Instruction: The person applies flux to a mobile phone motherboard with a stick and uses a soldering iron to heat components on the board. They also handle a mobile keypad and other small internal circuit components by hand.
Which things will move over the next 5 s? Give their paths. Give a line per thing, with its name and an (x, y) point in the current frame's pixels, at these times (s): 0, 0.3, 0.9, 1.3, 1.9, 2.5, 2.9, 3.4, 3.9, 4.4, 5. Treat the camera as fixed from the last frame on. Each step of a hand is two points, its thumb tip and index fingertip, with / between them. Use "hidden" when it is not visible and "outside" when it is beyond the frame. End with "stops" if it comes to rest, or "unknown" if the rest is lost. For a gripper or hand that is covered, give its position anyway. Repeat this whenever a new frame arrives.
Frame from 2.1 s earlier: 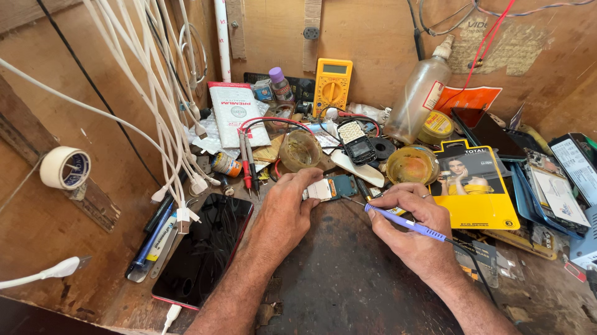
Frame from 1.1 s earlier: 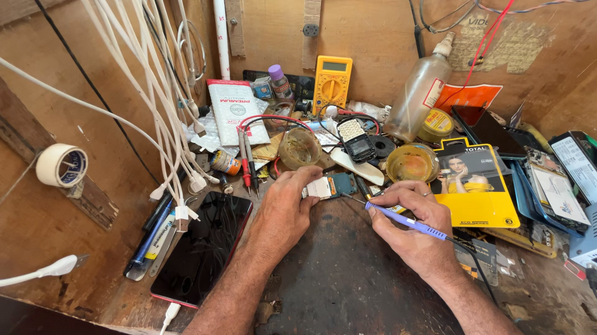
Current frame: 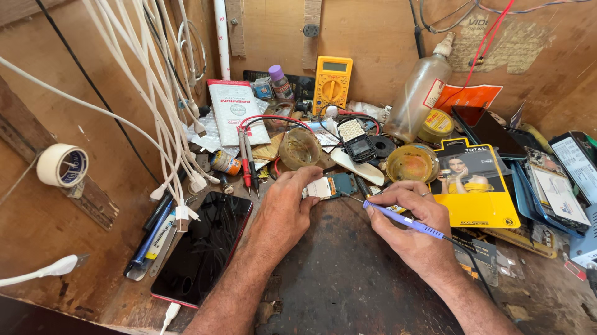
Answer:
blue-handled soldering iron: (399, 218) (399, 218) (399, 218) (398, 216) (399, 218) (399, 218) (398, 217) (402, 217) (436, 221) outside outside
teal phone motherboard with attached display: (330, 186) (330, 187) (330, 186) (330, 186) (329, 186) (330, 186) (329, 186) (329, 187) (333, 192) (344, 191) (344, 191)
left hand: (317, 198)/(318, 172) (317, 198)/(319, 172) (317, 198)/(318, 172) (318, 198)/(319, 172) (317, 199)/(319, 172) (317, 198)/(319, 172) (317, 199)/(319, 173) (316, 199)/(318, 173) (330, 203)/(321, 174) (551, 261)/(564, 198) outside
right hand: (373, 215)/(373, 204) (373, 214)/(374, 202) (374, 213)/(374, 201) (373, 212)/(373, 200) (373, 213)/(374, 202) (374, 213)/(374, 202) (373, 213)/(373, 201) (376, 210)/(378, 200) (406, 203)/(413, 193) outside outside

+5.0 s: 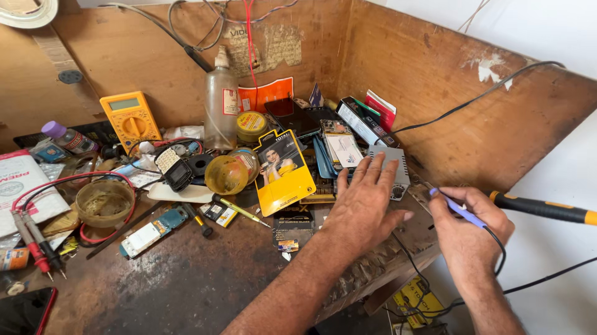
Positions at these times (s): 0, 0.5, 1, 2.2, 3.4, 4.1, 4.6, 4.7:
blue-handled soldering iron: (455, 207) (442, 198) hidden hidden hidden hidden hidden hidden
teal phone motherboard with attached display: (155, 232) (155, 232) (155, 232) (139, 241) (140, 231) (135, 229) (145, 231) (149, 229)
left hand: (408, 218)/(390, 160) (399, 209)/(386, 167) (362, 186)/(349, 158) (140, 260)/(120, 227) (122, 239)/(150, 222) (121, 236)/(146, 218) (133, 239)/(154, 221) (135, 238)/(156, 219)
right hand: (437, 192)/(443, 188) (419, 188)/(418, 200) (402, 182)/(388, 182) (195, 219)/(194, 211) (195, 216)/(195, 207) (174, 233)/(175, 217) (165, 250)/(165, 213) (172, 246)/(173, 204)

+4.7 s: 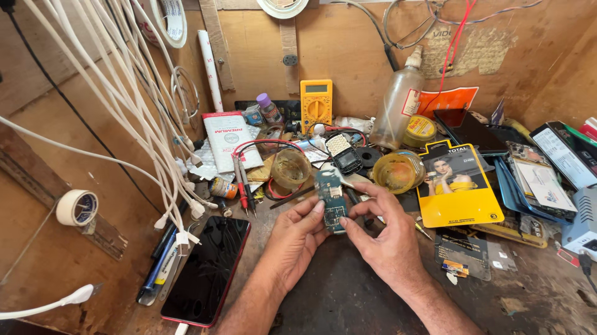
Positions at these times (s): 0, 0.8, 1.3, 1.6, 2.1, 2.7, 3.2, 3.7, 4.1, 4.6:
left hand: (321, 204)/(334, 193) (317, 194)/(320, 176) (320, 197)/(324, 169) (322, 198)/(329, 171) (325, 202)/(334, 175) (328, 203)/(342, 189) (330, 205)/(344, 192) (336, 207)/(315, 170) (332, 208)/(297, 163) (328, 200)/(316, 176)
right hand: (346, 222)/(358, 185) (353, 211)/(355, 201) (336, 225)/(338, 207) (347, 198)/(348, 187) (348, 178)/(344, 176) (351, 175)/(347, 176) (350, 177)/(347, 179) (348, 178)/(342, 164) (357, 175)/(348, 178) (348, 185)/(348, 178)

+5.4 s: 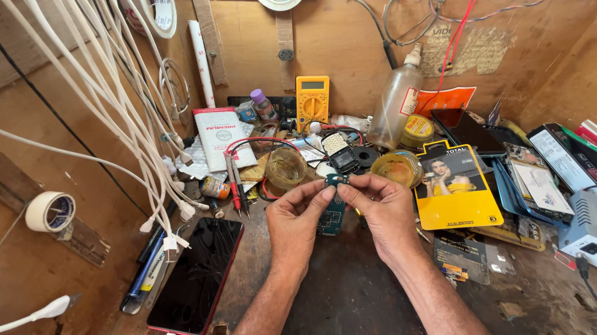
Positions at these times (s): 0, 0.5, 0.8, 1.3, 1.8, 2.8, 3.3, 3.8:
teal phone motherboard with attached display: (332, 205) (329, 206) (329, 205) (328, 202) (328, 204) (315, 196) (310, 198) (316, 190)
left hand: (328, 192)/(328, 183) (322, 193)/(321, 183) (323, 192)/(321, 182) (322, 194)/(319, 183) (325, 194)/(321, 183) (315, 197)/(308, 181) (311, 197)/(301, 177) (300, 191)/(305, 165)
right hand: (343, 191)/(346, 183) (339, 196)/(341, 186) (337, 196)/(339, 185) (335, 197)/(340, 187) (336, 196)/(338, 187) (332, 222)/(340, 218) (454, 176)/(459, 171) (368, 217)/(387, 203)

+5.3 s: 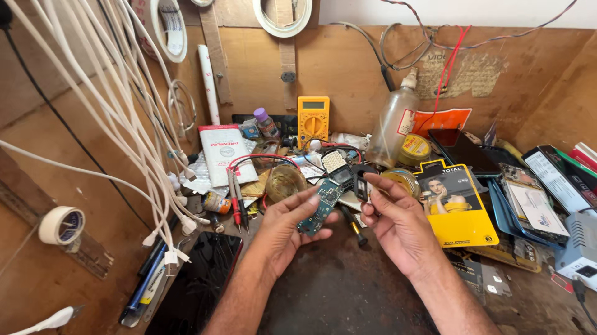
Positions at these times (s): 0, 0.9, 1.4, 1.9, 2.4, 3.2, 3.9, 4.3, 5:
teal phone motherboard with attached display: (320, 207) (322, 207) (316, 206) (328, 217) (315, 216) stops
black, yellow and white phone battery: (362, 187) (379, 201) (358, 213) (344, 227) stops
left hand: (312, 198)/(320, 188) (306, 206)/(321, 188) (309, 203)/(315, 188) (342, 211)/(334, 192) outside (543, 303)/(588, 289) (527, 296)/(566, 281) (515, 271)/(529, 254) (391, 238)/(400, 220)
right hand: (376, 192)/(367, 179) (371, 199)/(367, 196) (349, 215)/(354, 197) (413, 234)/(419, 226) outside outside outside outside (347, 190)/(353, 183)

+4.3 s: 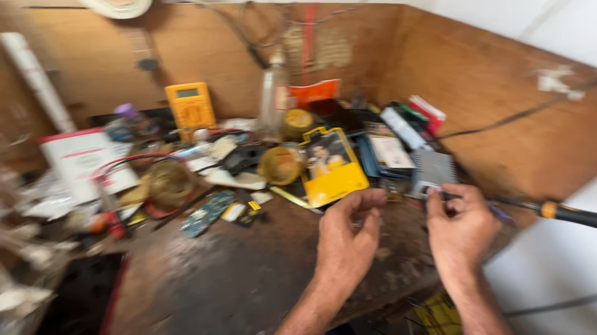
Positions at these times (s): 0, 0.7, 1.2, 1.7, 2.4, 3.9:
teal phone motherboard with attached display: (207, 213) (207, 213) (207, 213) (207, 213) (207, 213) (207, 199)
black, yellow and white phone battery: (241, 214) (241, 214) (241, 214) (241, 214) (238, 215) (248, 192)
left hand: (373, 209)/(382, 193) (263, 212)/(271, 193) (276, 200)/(282, 187) (279, 205)/(284, 194) (197, 211)/(197, 201) (189, 195)/(210, 181)
right hand: (430, 190)/(443, 187) (233, 176)/(239, 169) (232, 199)/(238, 183) (226, 202)/(232, 193) (228, 222)/(244, 208) (251, 192)/(244, 182)

